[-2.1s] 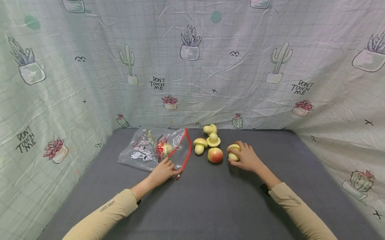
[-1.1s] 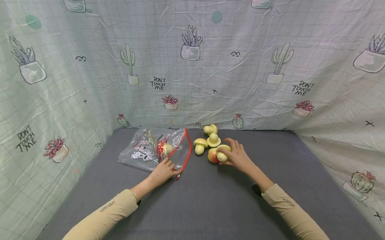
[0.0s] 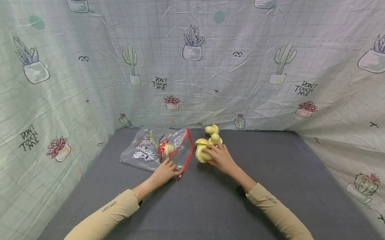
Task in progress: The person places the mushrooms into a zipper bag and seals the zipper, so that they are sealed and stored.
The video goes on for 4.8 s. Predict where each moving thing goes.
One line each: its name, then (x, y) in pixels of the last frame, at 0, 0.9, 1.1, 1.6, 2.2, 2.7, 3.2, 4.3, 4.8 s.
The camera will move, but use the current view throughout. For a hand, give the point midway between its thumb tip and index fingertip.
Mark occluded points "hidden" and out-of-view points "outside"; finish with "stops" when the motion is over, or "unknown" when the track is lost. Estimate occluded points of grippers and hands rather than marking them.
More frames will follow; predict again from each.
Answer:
yellow toy mushroom: (203, 154) (195, 153) (192, 154) (185, 156) (184, 156) (184, 157) (181, 154) (180, 151) (180, 148)
right hand: (203, 156) (195, 154) (192, 154) (187, 157) (184, 156) (187, 161) (184, 160) (181, 163) (179, 158)

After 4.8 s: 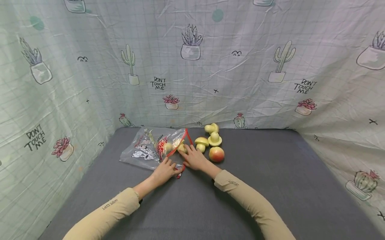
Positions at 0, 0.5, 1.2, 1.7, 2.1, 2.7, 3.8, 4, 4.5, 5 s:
yellow toy mushroom: (180, 147) (179, 145) (177, 144) (177, 143) (176, 142) stops
left hand: (177, 171) (177, 170) (173, 165) (171, 164) (172, 166) (174, 169) (176, 171) (177, 171) (175, 172) (179, 174)
right hand: (179, 158) (180, 157) (181, 157) (180, 157) (180, 157) (179, 157) (183, 157) (185, 155) (189, 155) (196, 155)

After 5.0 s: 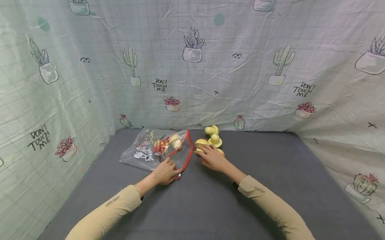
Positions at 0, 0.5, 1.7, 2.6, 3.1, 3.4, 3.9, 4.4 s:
yellow toy mushroom with red cap: (220, 153) hidden (215, 156) (215, 158) (214, 158) stops
right hand: (196, 156) (206, 156) (214, 159) stops

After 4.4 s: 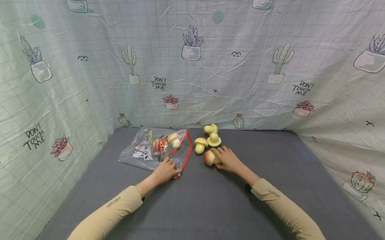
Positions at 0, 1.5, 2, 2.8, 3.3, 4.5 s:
yellow toy mushroom with red cap: (211, 157) (198, 156) (193, 153) (186, 152) (183, 151) (180, 153)
right hand: (212, 157) (199, 156) (194, 153) (187, 152) (184, 151) (182, 151)

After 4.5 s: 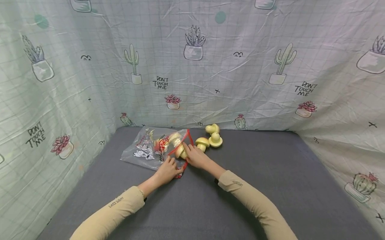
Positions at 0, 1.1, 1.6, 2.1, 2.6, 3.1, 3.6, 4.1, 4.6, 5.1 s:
yellow toy mushroom with red cap: (181, 152) (181, 152) (179, 151) (177, 150) (176, 148) (175, 146) stops
right hand: (183, 151) (185, 161) (182, 162) (180, 160) (179, 157) (177, 156) (176, 155) (175, 154) (176, 154) (179, 153)

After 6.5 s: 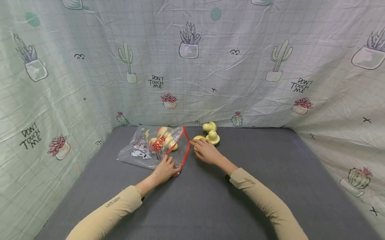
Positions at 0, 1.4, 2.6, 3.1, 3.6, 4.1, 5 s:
yellow toy mushroom: (213, 137) (212, 139) (212, 139) (212, 139) (213, 141) (216, 142) (218, 144)
right hand: (191, 147) (210, 134) (209, 135) (210, 136) (211, 138) (216, 142) (220, 143)

